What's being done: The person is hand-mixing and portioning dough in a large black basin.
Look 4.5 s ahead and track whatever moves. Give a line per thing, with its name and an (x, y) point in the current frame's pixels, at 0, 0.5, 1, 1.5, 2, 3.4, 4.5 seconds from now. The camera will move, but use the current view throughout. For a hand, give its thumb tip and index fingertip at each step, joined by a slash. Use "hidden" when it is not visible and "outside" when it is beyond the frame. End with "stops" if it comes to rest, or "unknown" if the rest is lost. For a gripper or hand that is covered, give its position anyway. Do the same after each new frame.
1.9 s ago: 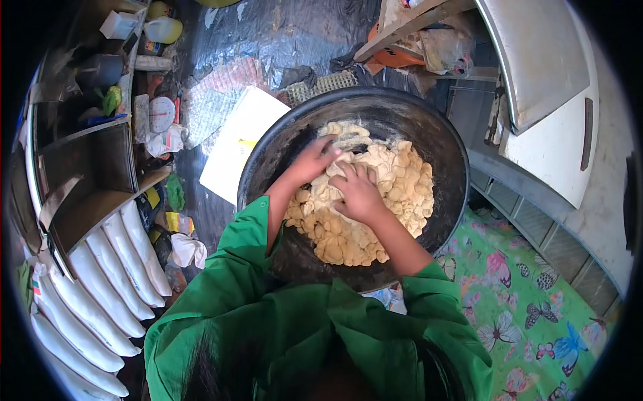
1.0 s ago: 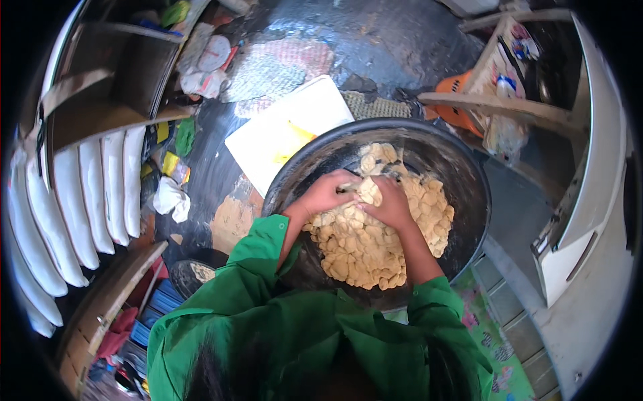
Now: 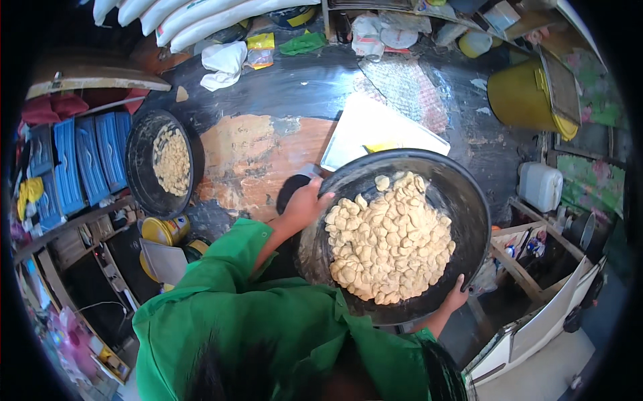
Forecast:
large round black basin: (394, 237) (337, 184) (243, 114) (254, 122) (256, 147) (250, 152) (250, 152)
pile of floury dough pieces: (390, 241) (275, 146) (170, 69) (203, 92) (213, 128) (226, 169) (215, 156)
left hand: (332, 194)/(320, 182) (237, 168)/(236, 171) (176, 137)/(178, 142) (197, 142)/(200, 149) (213, 173)/(210, 173) (258, 181)/(256, 180) (264, 144)/(268, 145)
right hand: (461, 275)/(463, 282) (443, 211)/(445, 220) (320, 86)/(331, 94) (310, 94)/(321, 99) (303, 121)/(313, 124) (286, 140)/(295, 129) (296, 132)/(307, 132)

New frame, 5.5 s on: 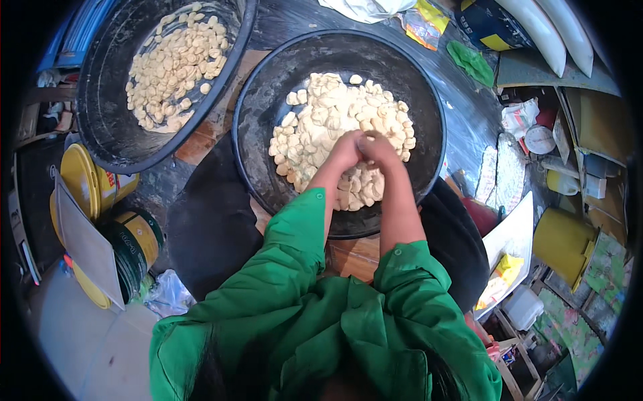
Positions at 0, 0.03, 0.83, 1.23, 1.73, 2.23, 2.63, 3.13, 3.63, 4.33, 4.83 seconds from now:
soft lump of dough: (364, 145) (366, 143) (349, 92) (356, 180) (353, 150) (346, 178) (369, 167) (349, 172) (364, 172) (360, 172) (355, 158)
left hand: (369, 156)/(370, 144) (369, 154)/(369, 140) (338, 70)/(365, 52) (339, 208)/(372, 110) (352, 162)/(357, 102) (352, 142)/(360, 134) (383, 178)/(379, 150) (362, 147)/(370, 125) (342, 123)/(379, 105) (379, 171)/(367, 99) (363, 168)/(369, 119)
right hand: (361, 140)/(371, 137) (362, 134)/(370, 131) (370, 80)/(370, 55) (415, 158)/(413, 122) (393, 151)/(379, 114) (462, 126)/(457, 93) (425, 130)/(415, 113) (442, 131)/(435, 95) (369, 183)/(369, 134) (424, 137)/(428, 100) (483, 108)/(481, 77)

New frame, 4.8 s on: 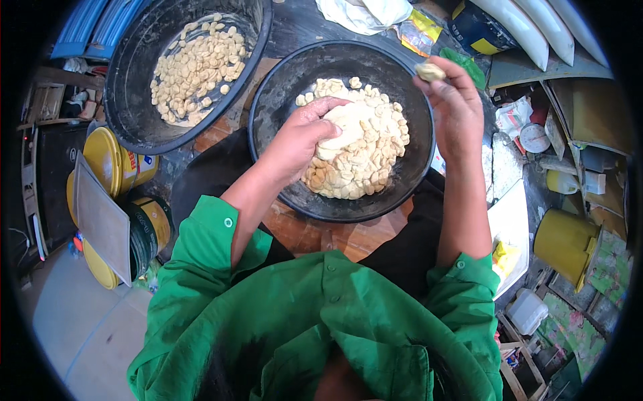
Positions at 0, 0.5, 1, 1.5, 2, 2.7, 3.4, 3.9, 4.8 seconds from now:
pile of floury dough pieces: (358, 142) (358, 142) (358, 142) (358, 142) (347, 132) (342, 134) stops
soft lump of dough: (340, 128) (332, 122) (356, 121) hidden hidden hidden hidden hidden hidden
left hand: (344, 132)/(350, 102) (344, 131)/(349, 103) (350, 133)/(362, 101) (312, 85)/(311, 100) (289, 100)/(293, 102) (305, 124)/(301, 126) (298, 129)/(298, 129) (305, 124)/(300, 130) (307, 145)/(301, 146)
right hand: (429, 83)/(426, 62) (425, 81)/(429, 63) (372, 129)/(366, 111) (376, 104)/(370, 86) (334, 108)/(352, 94) (327, 143)/(344, 127) (294, 171)/(301, 153) (353, 128)/(372, 118) (298, 189)/(305, 166)

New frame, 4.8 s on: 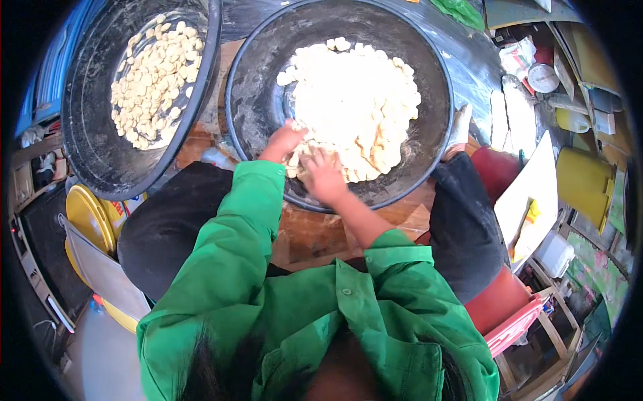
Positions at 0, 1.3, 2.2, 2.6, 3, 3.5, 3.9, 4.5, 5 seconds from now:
pile of floury dough pieces: (352, 110) (349, 108) (347, 108) (351, 108) (359, 104) (339, 115) (353, 106) (348, 111) (356, 111)
left hand: (306, 127)/(298, 129) (291, 94)/(291, 99) (295, 120)/(292, 123) (298, 164)/(299, 132) (303, 143)/(306, 127) (88, 59)/(81, 59) (271, 47)/(270, 38) (299, 127)/(292, 129) (300, 92)/(293, 84)
right hand: (307, 180)/(310, 152) (326, 153)/(339, 133) (307, 170)/(312, 137) (307, 168)/(307, 136) (307, 143)/(310, 119) (153, 31)/(153, 10) (336, 96)/(357, 78) (335, 48)/(357, 41) (297, 175)/(290, 165)

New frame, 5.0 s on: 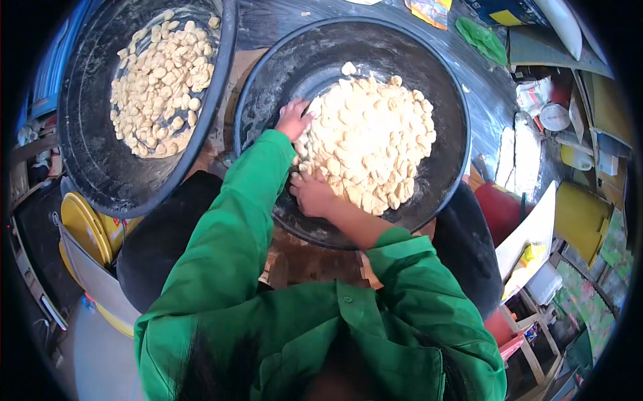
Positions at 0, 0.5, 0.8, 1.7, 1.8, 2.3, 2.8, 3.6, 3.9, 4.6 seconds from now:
pile of floury dough pieces: (366, 140) (369, 144) (374, 153) (374, 179) (374, 179) (374, 179) (366, 144) stops
left hand: (309, 113)/(302, 103) (304, 153)/(308, 153) (306, 162)/(314, 154) (203, 51)/(218, 42) (175, 50)/(199, 38) outside (295, 118)/(289, 110) (317, 163)/(311, 170) (319, 156)/(314, 157) (315, 162)/(314, 164)
right hand: (300, 201)/(294, 190) (320, 184)/(323, 162) (311, 193)/(318, 171) (266, 292)/(243, 258) (259, 299)/(235, 277) (263, 396)/(265, 382) (318, 176)/(335, 159) (297, 188)/(306, 184) (296, 199)/(304, 178) (297, 208)/(306, 177)

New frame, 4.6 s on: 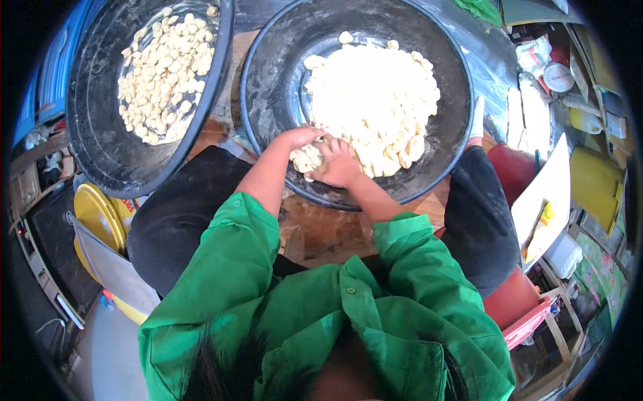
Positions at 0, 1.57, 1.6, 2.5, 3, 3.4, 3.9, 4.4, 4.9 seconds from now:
left hand: (323, 131)/(323, 135) (321, 93)/(326, 90) (309, 80)/(316, 78) (302, 86)/(301, 79) (347, 138)/(345, 140) (355, 152)/(346, 146) (361, 147)/(354, 150) (368, 136)/(373, 149) (365, 110)/(373, 119)
right hand: (309, 177)/(315, 145) (335, 102)/(327, 94) (328, 90)/(318, 85) (322, 166)/(335, 149) (418, 118)/(441, 118) (409, 131)/(428, 136) (388, 148)/(391, 150) (396, 138)/(381, 139) (414, 129)/(401, 120)

